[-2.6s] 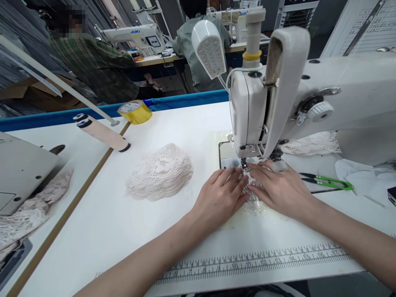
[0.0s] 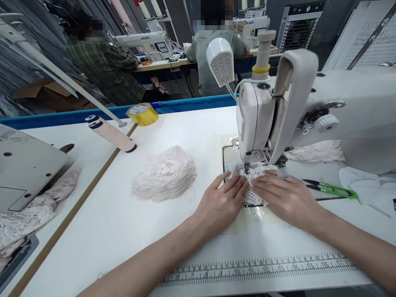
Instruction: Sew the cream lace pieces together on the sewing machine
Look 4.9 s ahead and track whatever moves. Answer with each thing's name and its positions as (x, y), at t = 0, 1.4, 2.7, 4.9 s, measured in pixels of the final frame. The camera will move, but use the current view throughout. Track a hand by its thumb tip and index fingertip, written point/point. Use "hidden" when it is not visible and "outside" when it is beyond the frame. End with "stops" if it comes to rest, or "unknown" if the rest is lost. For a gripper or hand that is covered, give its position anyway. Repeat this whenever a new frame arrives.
cream lace piece: (252, 181) (248, 172) (238, 156) hidden
left hand: (245, 195)/(252, 184) (251, 194)/(249, 179) (246, 182)/(244, 167) unknown
right hand: (264, 191)/(253, 190) (256, 188)/(253, 181) (257, 181)/(256, 171) unknown

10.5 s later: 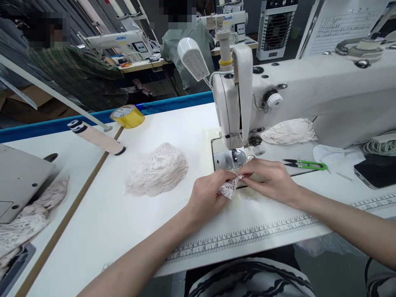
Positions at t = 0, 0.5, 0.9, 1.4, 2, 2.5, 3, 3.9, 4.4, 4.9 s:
cream lace piece: (230, 188) (231, 200) (233, 198) (230, 201) (236, 176) (228, 170) (229, 170) (225, 164) stops
left hand: (230, 183)/(236, 181) (238, 192)/(240, 182) (239, 193)/(244, 183) (242, 197)/(243, 198) (237, 183)/(237, 170) (238, 185)/(241, 171) (237, 180)/(240, 167) (236, 177)/(238, 166) (236, 174)/(237, 164) (234, 191)/(232, 184)
right hand: (244, 178)/(238, 176) (258, 199)/(242, 203) (254, 202)/(244, 215) (249, 194)/(244, 201) (238, 168)/(239, 172) (247, 168)/(238, 167) (248, 170)/(241, 167) (247, 167)/(241, 164) (246, 166)/(239, 160) (249, 170)/(238, 171)

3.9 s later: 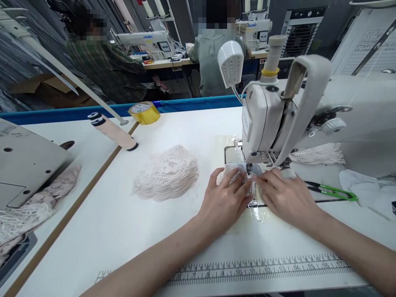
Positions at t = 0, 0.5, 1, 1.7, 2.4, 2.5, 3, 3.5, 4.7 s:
cream lace piece: (240, 177) (240, 176) (242, 177) (250, 177) (251, 180) (245, 175) stops
left hand: (251, 194)/(254, 181) (252, 191)/(253, 179) (248, 210)/(246, 201) (240, 175)/(251, 179) (248, 187)/(253, 187) (248, 193)/(254, 188) (245, 195)/(253, 188) (244, 187)/(251, 180) (251, 194)/(253, 181)
right hand: (265, 185)/(257, 179) (264, 183)/(255, 174) (266, 189)/(254, 188) (260, 180)/(254, 180) (258, 185)/(255, 183) (260, 187)/(256, 188) (261, 191)/(256, 192) (259, 186)/(255, 184) (255, 187)/(253, 178)

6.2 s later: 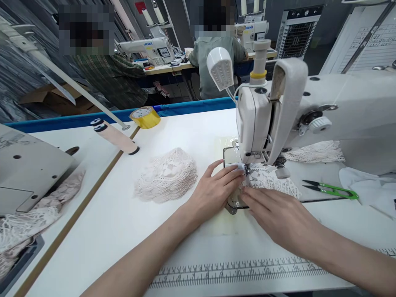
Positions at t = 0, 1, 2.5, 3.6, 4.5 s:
cream lace piece: (267, 181) (256, 182) (259, 174) (259, 172) (257, 169)
left hand: (232, 184)/(247, 180) (238, 189)/(250, 186) (240, 191)/(249, 185) (239, 188)/(247, 183) (238, 182)/(246, 174)
right hand: (262, 204)/(243, 195) (259, 187)/(253, 178) (270, 186)/(258, 191) (270, 185)/(254, 187) (269, 182)/(253, 178)

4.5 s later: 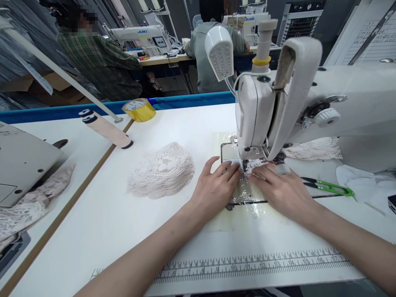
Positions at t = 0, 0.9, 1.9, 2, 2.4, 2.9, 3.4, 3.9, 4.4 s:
cream lace piece: (255, 166) (256, 166) (260, 162) (257, 166) (252, 200) (255, 207) (255, 207) (253, 207) (257, 201)
left hand: (235, 179)/(243, 171) (236, 181)/(244, 172) (237, 176)/(243, 165) (243, 185)/(248, 170) (246, 191)/(246, 205) (244, 190)/(238, 205) (239, 184)/(232, 203) (246, 198)/(244, 199) (247, 207)/(255, 211)
right hand: (267, 179)/(251, 175) (267, 179)/(251, 175) (264, 178)/(252, 169) (260, 183)/(253, 179) (265, 209)/(249, 184) (264, 196)/(257, 191) (264, 195)/(259, 193) (264, 189)/(256, 189) (267, 186)/(256, 184)

